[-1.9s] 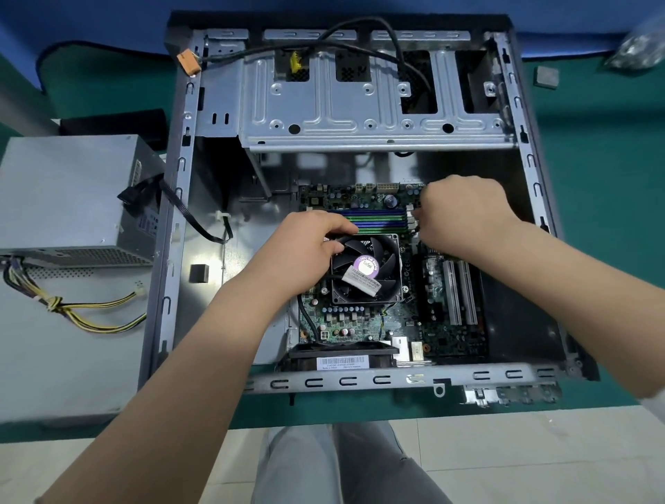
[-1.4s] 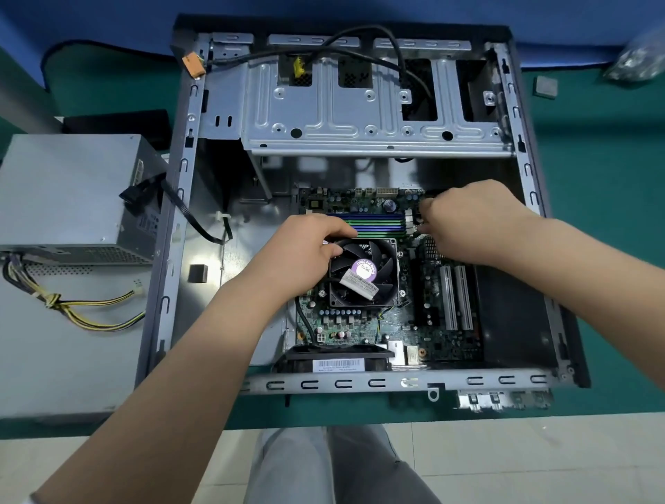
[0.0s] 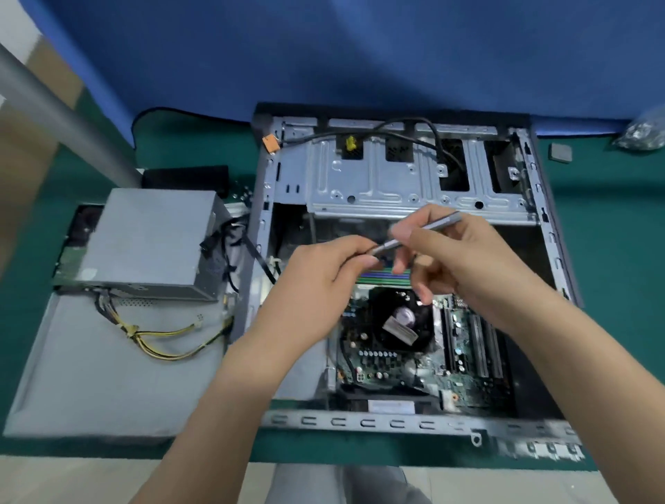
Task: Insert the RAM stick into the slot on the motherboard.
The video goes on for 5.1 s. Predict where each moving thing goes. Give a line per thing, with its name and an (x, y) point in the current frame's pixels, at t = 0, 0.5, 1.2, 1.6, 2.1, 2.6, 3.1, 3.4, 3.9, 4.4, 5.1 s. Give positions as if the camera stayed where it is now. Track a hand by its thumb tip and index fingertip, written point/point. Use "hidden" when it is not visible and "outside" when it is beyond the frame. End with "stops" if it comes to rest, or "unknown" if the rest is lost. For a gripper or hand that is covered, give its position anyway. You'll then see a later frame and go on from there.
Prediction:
silver precision screwdriver: (414, 234) (316, 129) (313, 140) (313, 139) (313, 139) (312, 137) (312, 138) (312, 138) (312, 139) (311, 139) (390, 208)
left hand: (371, 254)/(385, 256) (204, 176)/(212, 171) (239, 185)/(254, 189) (245, 187)/(252, 187) (244, 179)/(246, 176) (237, 162)/(239, 165) (254, 189)/(258, 190) (242, 172)/(255, 171) (245, 186)/(249, 184) (244, 171)/(248, 171) (250, 162)/(255, 159)
right hand: (393, 228)/(396, 240) (298, 125)/(287, 130) (294, 138)/(289, 140) (295, 137)/(289, 140) (294, 138)/(288, 139) (294, 136)/(288, 139) (294, 138)/(288, 139) (293, 138)/(288, 139) (294, 138)/(289, 140) (293, 136)/(289, 140) (369, 197)/(372, 193)

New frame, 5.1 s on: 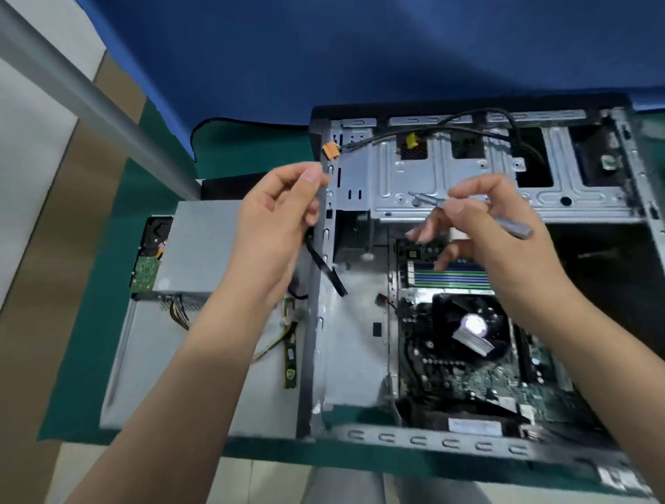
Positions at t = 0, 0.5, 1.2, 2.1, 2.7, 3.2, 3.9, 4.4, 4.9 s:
silver precision screwdriver: (471, 213) (569, 322) (553, 312) (553, 317) (537, 302) (550, 288) (616, 284) (633, 295) (467, 342)
black fan cable with white label: (473, 342) (473, 342) (473, 342) (473, 342) (473, 342) (473, 342) (536, 405) (539, 398) (543, 406)
small silver screw: hidden hidden hidden hidden (471, 288) (486, 266) (545, 253) (560, 262) (436, 369)
left hand: (316, 172)/(323, 169) (467, 298)/(483, 293) (483, 299)/(492, 290) (475, 298)/(489, 293) (463, 288)/(467, 281) (451, 298)/(449, 284) (510, 392)/(502, 371) (520, 386)/(511, 310) (408, 316)/(375, 325)
right hand: (444, 202)/(450, 198) (542, 306)/(564, 325) (524, 302)/(542, 316) (526, 304)/(546, 319) (529, 298)/(513, 296) (552, 283)/(531, 284) (616, 273)/(596, 275) (633, 288)/(613, 283) (449, 358)/(454, 344)

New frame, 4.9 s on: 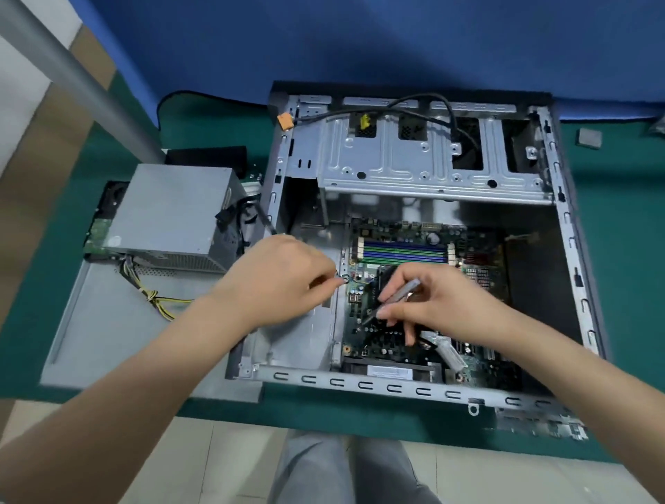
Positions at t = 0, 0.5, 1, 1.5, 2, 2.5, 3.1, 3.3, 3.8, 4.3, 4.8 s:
silver precision screwdriver: (393, 300) (362, 331) (360, 334) (359, 336) (359, 337) (360, 337) hidden hidden hidden hidden hidden
left hand: (343, 276)/(316, 287) (338, 268)/(308, 279) stops
right hand: (375, 314)/(383, 303) (352, 339)/(345, 327) (349, 341)/(344, 329) (349, 343)/(342, 331) (352, 342)/(340, 332) (357, 338)/(342, 333) (368, 328)/(330, 331) (370, 325)/(345, 327) (351, 334)/(353, 321) (341, 335)/(354, 323) (358, 333)/(360, 325)

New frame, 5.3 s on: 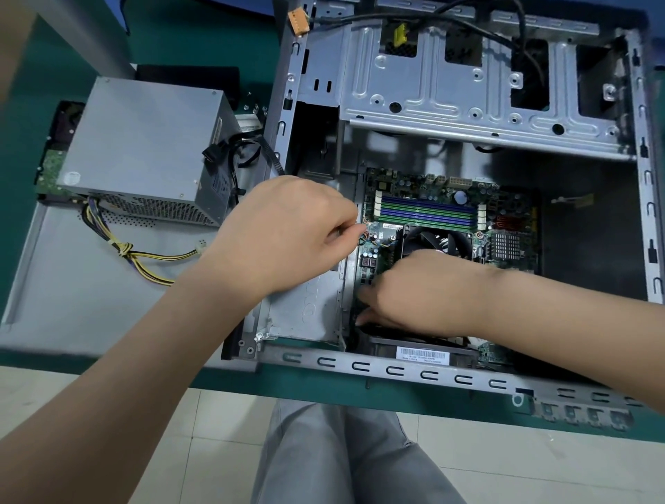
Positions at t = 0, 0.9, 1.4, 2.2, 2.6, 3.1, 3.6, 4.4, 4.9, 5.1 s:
silver precision screwdriver: hidden hidden hidden hidden hidden (400, 239) (363, 39) (333, 9) (332, 9) outside
left hand: (360, 222)/(326, 238) (358, 220)/(324, 237) (358, 220)/(323, 239) (359, 220)/(324, 240) (362, 218)/(329, 236) (363, 196)/(368, 196) (301, 84)/(319, 60) (247, 76)/(258, 77) (247, 73)/(254, 83) (245, 56)/(250, 56)
right hand: (367, 307)/(374, 296) (364, 294)/(386, 300) (391, 298)/(390, 301) (396, 295)/(385, 300) (367, 309)/(383, 310) (388, 236)/(394, 252) outside/(330, 37) outside/(309, 14) outside/(307, 15) outside/(308, 7)

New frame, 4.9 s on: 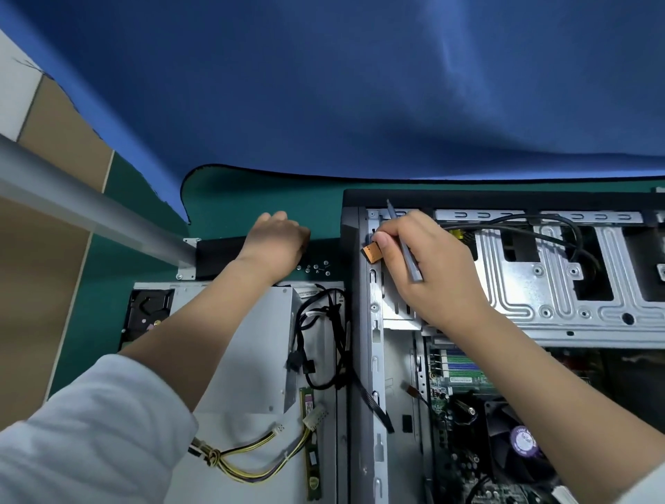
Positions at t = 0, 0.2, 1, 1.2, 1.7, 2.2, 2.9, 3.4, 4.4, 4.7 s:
silver precision screwdriver: (403, 242) (414, 241) outside outside outside outside outside outside outside outside
black fan cable with white label: (564, 496) (564, 496) (564, 496) (564, 496) (564, 496) (564, 496) (564, 496) (564, 496) (481, 419) (495, 413)
small silver screw: hidden hidden hidden hidden outside outside (639, 503) outside outside outside
left hand: (297, 238)/(301, 242) (301, 237)/(305, 235) (598, 463)/(616, 477) (624, 485)/(649, 496) outside outside (616, 482)/(648, 498) (594, 465)/(600, 453) (473, 424)/(451, 431) (476, 459)/(435, 440)
right hand: (382, 233)/(377, 240) (390, 232)/(381, 241) outside outside outside outside outside outside outside (664, 495)/outside

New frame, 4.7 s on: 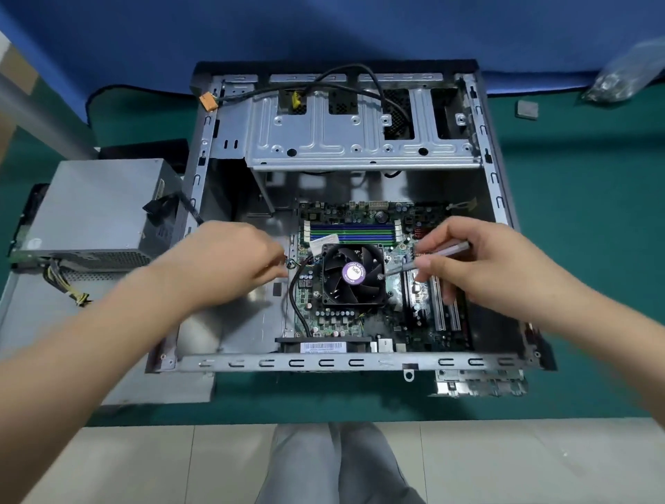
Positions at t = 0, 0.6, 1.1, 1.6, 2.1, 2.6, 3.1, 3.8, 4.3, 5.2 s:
left hand: (294, 268)/(269, 265) (275, 257)/(231, 265) stops
right hand: (413, 256)/(418, 258) (435, 326)/(433, 326) (432, 334)/(439, 330) (431, 340)/(438, 334) (415, 339)/(427, 322) (416, 328)/(436, 341) (410, 322)/(434, 332) (421, 331)/(439, 334) (442, 314)/(435, 324) (429, 326)/(420, 320)

